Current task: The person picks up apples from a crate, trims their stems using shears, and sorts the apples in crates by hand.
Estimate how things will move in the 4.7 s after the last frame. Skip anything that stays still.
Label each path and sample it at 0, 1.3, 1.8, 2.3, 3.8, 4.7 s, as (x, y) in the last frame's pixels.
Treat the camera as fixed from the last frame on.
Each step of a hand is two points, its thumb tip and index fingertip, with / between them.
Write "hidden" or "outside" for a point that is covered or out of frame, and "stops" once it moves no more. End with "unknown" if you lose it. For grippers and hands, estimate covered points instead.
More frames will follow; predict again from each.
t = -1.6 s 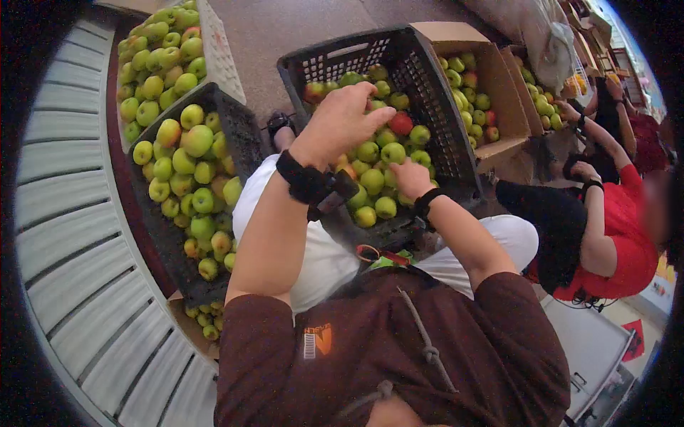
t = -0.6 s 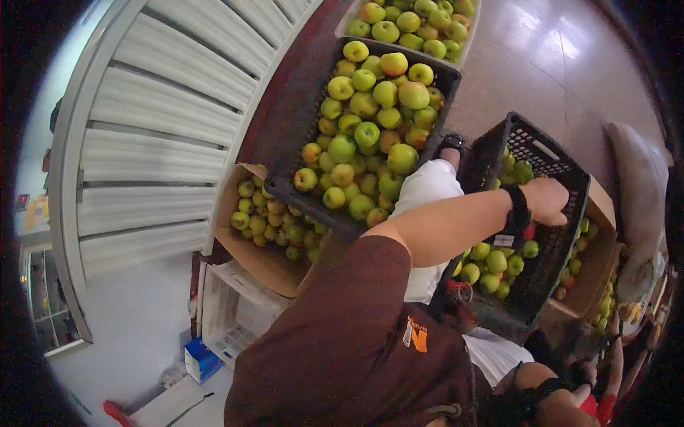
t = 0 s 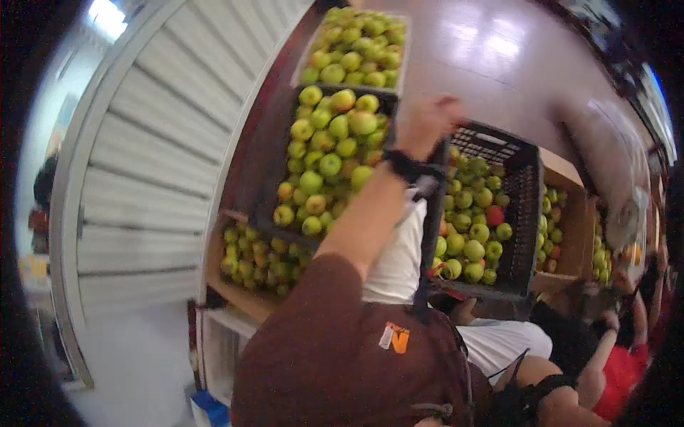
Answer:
green apple: hidden hidden (501, 234) (510, 245) (497, 270) (497, 270)
left hand: (456, 109)/(462, 112) (313, 135)/(307, 134) (497, 245)/(517, 226) (520, 175)/(515, 160) (504, 169)/(495, 180) (431, 102)/(413, 87)
right hand: (519, 370)/(522, 355) (463, 274)/(464, 272) (523, 231)/(505, 221) (511, 237)/(512, 240) (597, 334)/(601, 333) (492, 255)/(497, 236)

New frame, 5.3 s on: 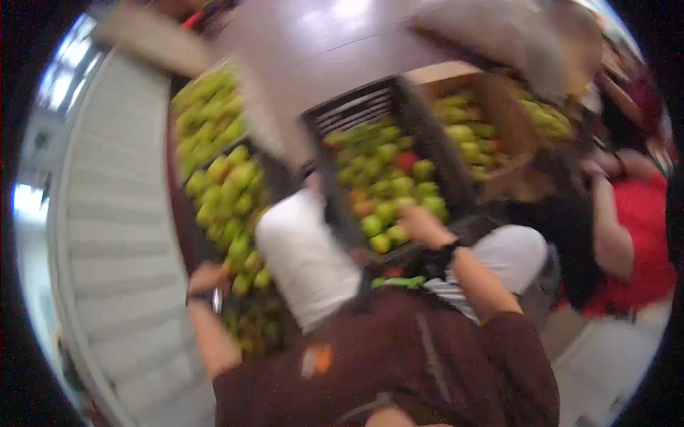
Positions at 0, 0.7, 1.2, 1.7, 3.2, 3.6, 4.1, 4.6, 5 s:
green apple: hidden hidden hidden (291, 155) (395, 148) (385, 174) (368, 183) stops
left hand: (227, 260)/(225, 263) (255, 226)/(247, 227) (245, 227)/(241, 228) (284, 160)/(283, 141) (387, 144)/(386, 141) (328, 104)/(332, 113) (318, 104)/(322, 111) (330, 109)/(334, 113) (326, 103)/(337, 117)
right hand: (399, 223)/(399, 214) (399, 233)/(401, 231) (401, 232)/(402, 230) (388, 193)/(386, 195) (400, 147)/(389, 147) (380, 166)/(390, 166) (360, 187)/(375, 174) (370, 185)/(379, 178) (395, 214)/(397, 214)

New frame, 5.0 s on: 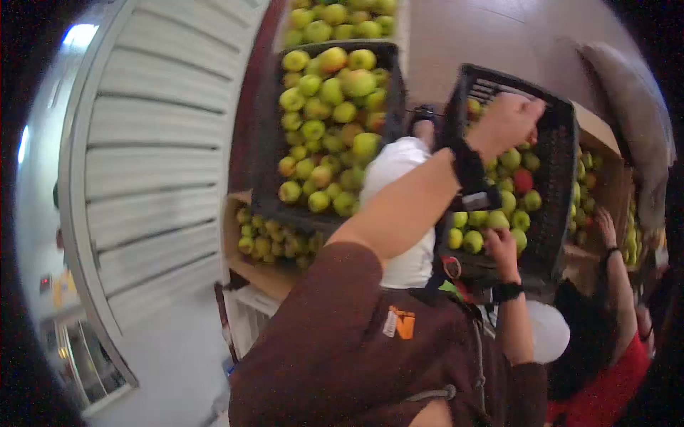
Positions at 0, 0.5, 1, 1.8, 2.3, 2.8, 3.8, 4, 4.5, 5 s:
yellow-red apple: (321, 175) (321, 175) hidden hidden hidden (322, 137) (547, 145) (541, 131) (543, 132) (544, 146)
left hand: (542, 107)/(537, 125) (339, 67)/(350, 74) (330, 170)/(321, 163) (285, 154)/(289, 159) (284, 149)/(293, 155) (307, 115)/(333, 96) (556, 146)/(554, 145) (551, 126)/(549, 127) (552, 123)/(550, 125) (551, 138)/(553, 140)
right hand: (490, 229)/(489, 228) (482, 244)/(484, 242) (481, 241)/(484, 240) (483, 244)/(487, 243) (483, 245)/(487, 247) (489, 238)/(490, 238) (531, 224)/(538, 213) (535, 230)/(538, 223) (533, 228)/(535, 224) (531, 231)/(532, 225)

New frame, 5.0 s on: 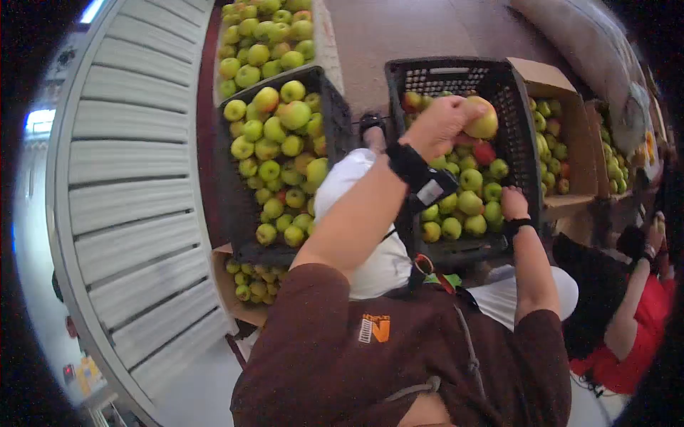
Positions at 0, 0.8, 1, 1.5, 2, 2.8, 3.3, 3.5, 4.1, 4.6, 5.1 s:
yellow-red apple: (478, 117) (480, 149) (481, 149) (481, 146) (455, 169) (448, 177) stops
left hand: (481, 108)/(486, 108) (493, 138)/(487, 144) (492, 131)/(492, 140) (489, 134)/(487, 133) (475, 103)/(473, 104) (468, 95)/(469, 97) (468, 109)/(468, 110) (431, 77)/(443, 90) (240, 183)/(243, 185) (328, 171)/(306, 162) (320, 166)/(310, 159)
right hand: (505, 199)/(504, 194) (499, 143)/(471, 140) (503, 141)/(474, 142) (483, 149)/(479, 139) (454, 169)/(463, 162) (448, 181)/(454, 173) (447, 239)/(452, 231) stops

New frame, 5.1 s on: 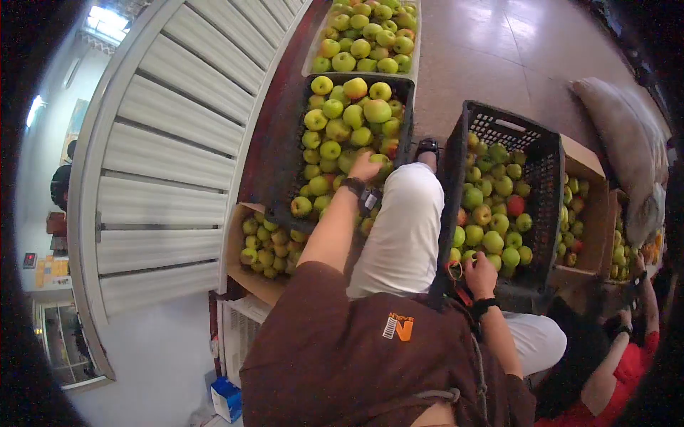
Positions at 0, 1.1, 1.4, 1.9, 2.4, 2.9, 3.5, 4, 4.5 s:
large green apple: (378, 165) (443, 168) (511, 214) (511, 217) hidden hidden (500, 224) stops
left hand: (382, 163)/(373, 154) (449, 185)/(451, 149) (513, 234)/(538, 204) (497, 102)/(502, 108) (515, 118)/(515, 104) (500, 93)/(505, 102) (353, 91)/(366, 100) (463, 223)/(461, 223) (447, 265)/(449, 259)
right hand: (470, 259)/(476, 259) (477, 256)/(478, 254) (532, 240)/(507, 227) (527, 209)/(516, 207) (463, 171)/(469, 165) (471, 200)/(471, 195) (477, 280)/(481, 267) (473, 285)/(477, 273) (455, 298)/(456, 293)

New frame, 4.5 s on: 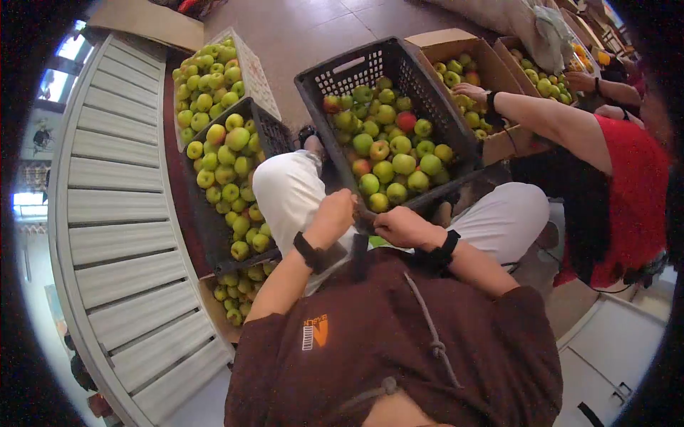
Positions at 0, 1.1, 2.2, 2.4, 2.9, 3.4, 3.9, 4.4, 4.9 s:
red-handled shears: (363, 216) (414, 175) (474, 68) (463, 72) (440, 81) (450, 64) (413, 63) (395, 72) (399, 72)
green apple with red blush: (331, 104) (331, 104) (333, 99) (333, 98) (332, 100) (409, 28) (371, 50) (372, 52) (368, 48)
left hand: (351, 210)/(348, 204) (412, 219)/(428, 207) (343, 65)/(346, 68) (338, 103)/(328, 109) (336, 100)/(321, 109) (396, 49)/(403, 46) (368, 63)/(367, 58) (359, 61)/(366, 59) (356, 60)/(354, 55)
right hand: (380, 232)/(380, 228) (434, 178)/(392, 188) (458, 76)/(456, 77) (449, 80)/(448, 79) (428, 83)/(429, 79) (443, 71)/(450, 61) (415, 75)/(422, 56) (412, 88)/(409, 55) (416, 84)/(410, 58)

